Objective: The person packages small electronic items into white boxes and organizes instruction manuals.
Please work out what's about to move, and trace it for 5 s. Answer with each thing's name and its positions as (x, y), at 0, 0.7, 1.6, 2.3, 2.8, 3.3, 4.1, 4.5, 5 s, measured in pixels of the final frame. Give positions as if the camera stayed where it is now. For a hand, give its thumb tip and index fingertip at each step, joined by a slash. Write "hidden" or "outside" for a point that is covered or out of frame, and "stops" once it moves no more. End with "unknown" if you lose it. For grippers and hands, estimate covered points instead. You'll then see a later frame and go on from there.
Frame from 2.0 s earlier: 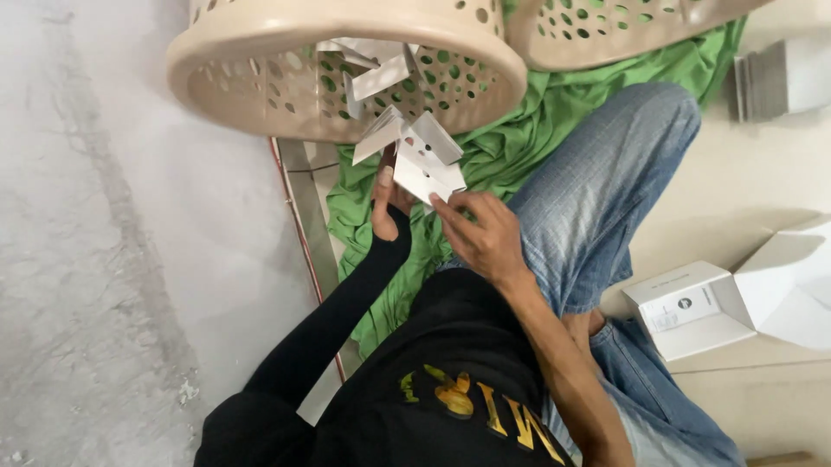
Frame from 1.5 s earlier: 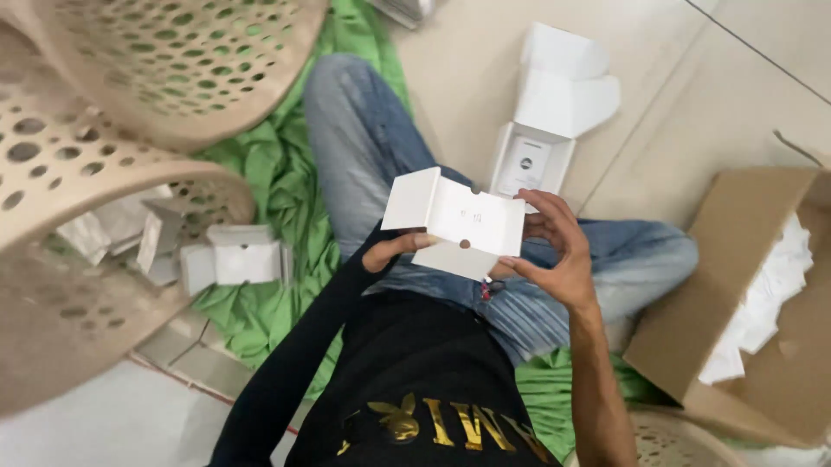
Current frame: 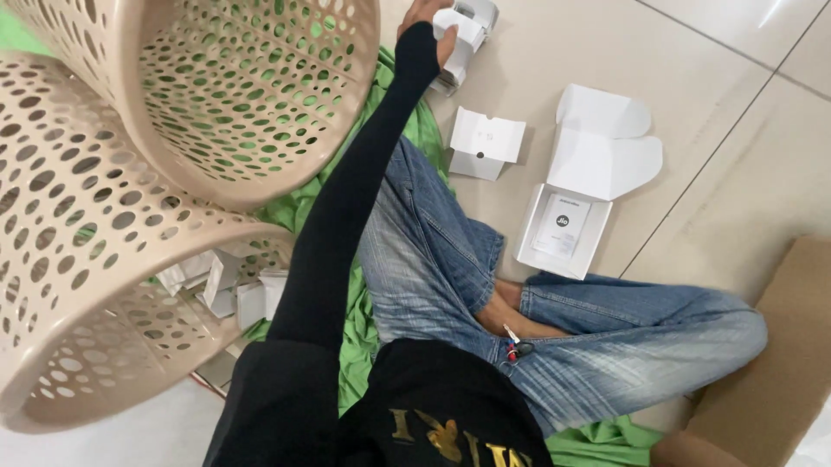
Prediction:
white product box with hinged lid: (566, 227) (566, 227) (566, 227) (566, 227) (566, 227) (566, 227) (540, 167) (556, 169) (542, 172)
white cardboard insert with round hole: (486, 140) (486, 140) (486, 140) (486, 140) (471, 131) (568, 187) (537, 179) stops
stepped white cardboard insert with slot: (464, 29) (458, 45) (536, 301) (555, 190) (557, 182) hidden hidden hidden hidden
left hand: (452, 25)/(447, 0) (462, 33)/(451, 14) (535, 252)/(535, 271) (513, 170)/(522, 141) (443, 158)/(436, 95) (525, 208)/(544, 145) (545, 85)/(536, 46) (527, 166)/(530, 119) (509, 181)/(507, 129)

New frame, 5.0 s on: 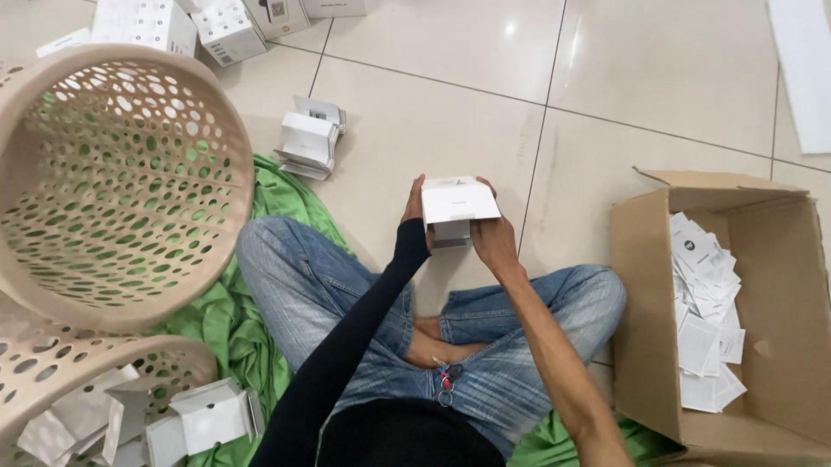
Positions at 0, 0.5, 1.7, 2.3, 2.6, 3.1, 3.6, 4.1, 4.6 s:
white product box with hinged lid: (456, 210) (481, 216) hidden hidden hidden hidden hidden hidden hidden
white product box with hinged lid: (277, 14) (277, 14) (277, 14) outside (372, 144) (432, 220) (462, 219) (436, 188) (436, 188)
bunch of white instruction manuals: hidden hidden hidden hidden hidden hidden hidden (713, 194) (762, 152)
left hand: (431, 219)/(418, 177) (422, 238)/(455, 190) outside (287, 15)/outside (390, 197)/(389, 191) (421, 251)/(426, 248) (454, 219)/(473, 173) (613, 174)/(649, 135) (765, 152)/(768, 145)
right hand: (476, 219)/(486, 180) (549, 209)/(539, 189) (318, 108)/(321, 74) (337, 87)/(338, 91) (392, 152)/(417, 132) (470, 212)/(466, 196) (562, 252)/(569, 227) (709, 214)/(737, 200) (733, 209)/(776, 186)

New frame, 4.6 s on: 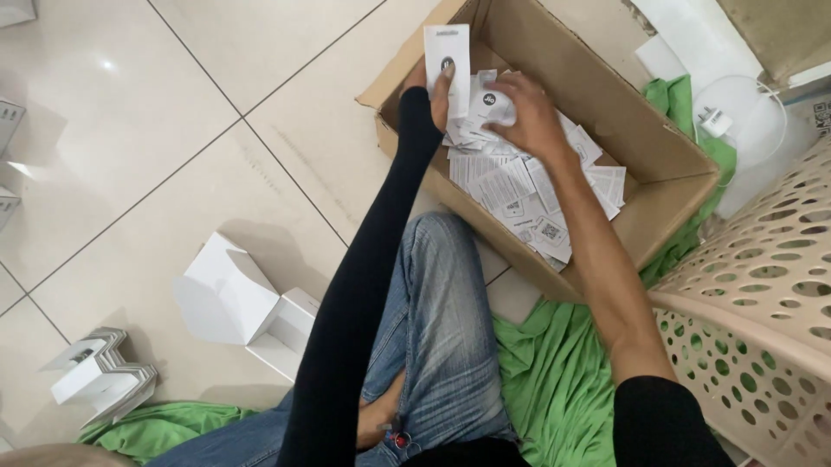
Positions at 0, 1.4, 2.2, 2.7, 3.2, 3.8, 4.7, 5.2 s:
bunch of white instruction manuals: (448, 67) (425, 74) (443, 99) (412, 159) (350, 369) (306, 450) outside outside
stepped white cardboard insert with slot: hidden hidden hidden hidden (94, 463) (94, 463) outside (327, 425)
left hand: (448, 69)/(444, 55) (413, 79)/(415, 62) (438, 93)/(437, 89) (409, 166)/(343, 121) (350, 335)/(341, 314) (322, 407)/(270, 401) outside/(336, 466) outside
right hand: (485, 127)/(486, 85) (484, 166)/(471, 127) (531, 102)/(541, 101) (469, 120)/(468, 104) (369, 337)/(355, 320) (361, 421)/(332, 400) outside (300, 435)/(288, 424)

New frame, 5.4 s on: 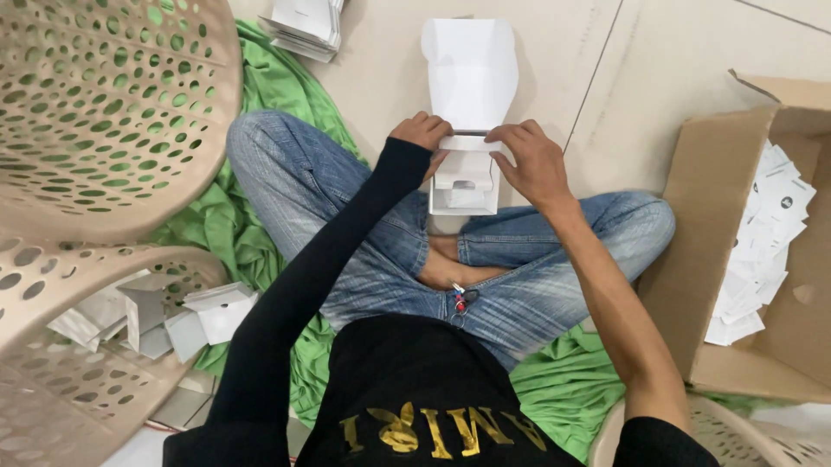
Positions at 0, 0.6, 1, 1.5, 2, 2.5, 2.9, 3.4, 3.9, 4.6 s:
white product box with hinged lid: (465, 171) (465, 171) (465, 171) (465, 171) (465, 171) (465, 171) (465, 171) (465, 171) (490, 120) (501, 109)
stepped white cardboard insert with slot: (465, 169) (483, 156) (483, 156) (483, 156) (483, 156) (483, 156) (483, 156) (483, 156) (483, 156) hidden
white cardboard insert with round hole: (225, 314) (225, 314) (219, 317) (312, 326) (482, 222) (501, 111) (504, 109) (494, 105) (493, 97) (495, 139)
left hand: (447, 152)/(450, 134) (242, 305)/(219, 291) (229, 343)/(207, 358) (225, 341)/(270, 300) (447, 240)/(454, 193) (476, 132)/(473, 70) (481, 128)/(480, 69) (471, 131)/(470, 73) (475, 116)/(460, 38) (467, 109)/(475, 60)
right hand: (492, 159)/(488, 140) (271, 281)/(252, 278) (212, 335)/(192, 332) (315, 350)/(291, 356) (528, 269)/(554, 192) (537, 136)/(540, 76) (533, 129)/(536, 74) (523, 128)/(530, 67) (508, 119)/(536, 54) (536, 118)/(549, 76)

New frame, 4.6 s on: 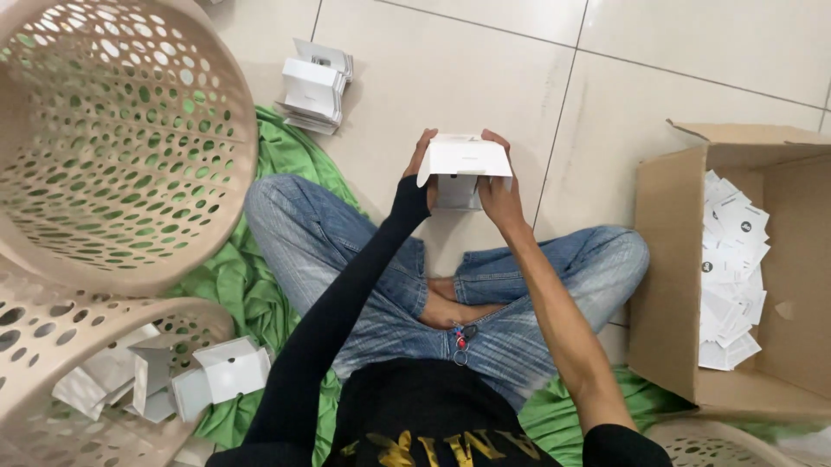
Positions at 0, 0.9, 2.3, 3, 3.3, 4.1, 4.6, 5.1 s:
white product box with hinged lid: (462, 169) (483, 140) hidden hidden hidden hidden hidden hidden
white product box with hinged lid: hidden outside (419, 214) (450, 179) (450, 185) (442, 150) (437, 202) (426, 192)
left hand: (432, 167)/(431, 129) (408, 131)/(440, 82) (390, 191)/(367, 174) (427, 181)/(415, 153) (455, 181)/(461, 158) (408, 191)/(399, 169) (418, 154)/(392, 129) (666, 196)/(706, 175)
right hand: (486, 168)/(487, 134) (477, 199)/(478, 173) (456, 181)/(451, 175) (476, 186)/(484, 185) (467, 215)/(466, 216) (427, 186)/(422, 160) (478, 222)/(473, 203) (717, 248)/(732, 246)

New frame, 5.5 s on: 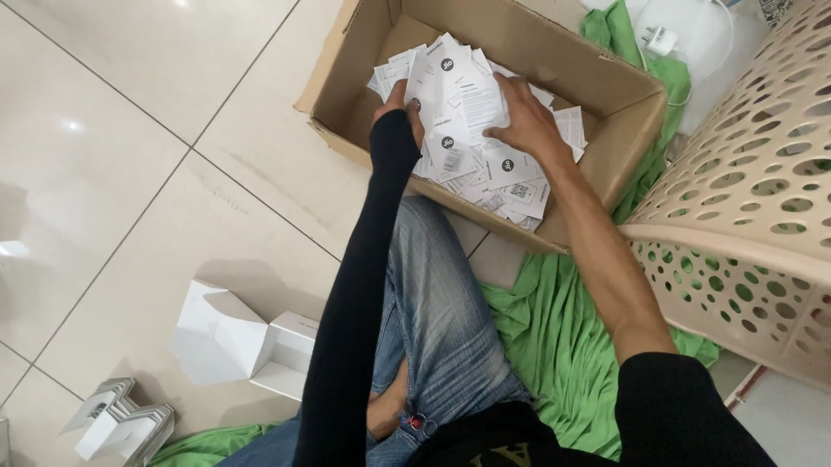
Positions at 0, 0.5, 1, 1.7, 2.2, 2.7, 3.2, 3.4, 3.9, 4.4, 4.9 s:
bunch of white instruction manuals: (448, 78) (450, 93) (401, 94) (311, 380) (293, 392) (293, 392) (293, 392) hidden hidden hidden hidden
stepped white cardboard insert with slot: (110, 425) (110, 425) (110, 425) (110, 425) (110, 425) (197, 446) (293, 413) (249, 388) (263, 390) (271, 405) (271, 405)
left hand: (414, 103)/(408, 81) (430, 91)/(430, 78) (397, 94)/(382, 64) (308, 379)/(287, 373) (175, 418)/(116, 453) outside/(193, 438) (237, 428)/(245, 396) (233, 397)/(212, 387) (265, 402)/(254, 400) outside outside
right hand: (486, 139)/(493, 80) (501, 73)/(507, 63) (448, 181)/(440, 161) (314, 399)/(273, 368) (328, 387)/(304, 368) (283, 450)/(257, 447) (290, 397)/(267, 390) (239, 379)/(215, 369) (252, 386)/(231, 390) outside outside

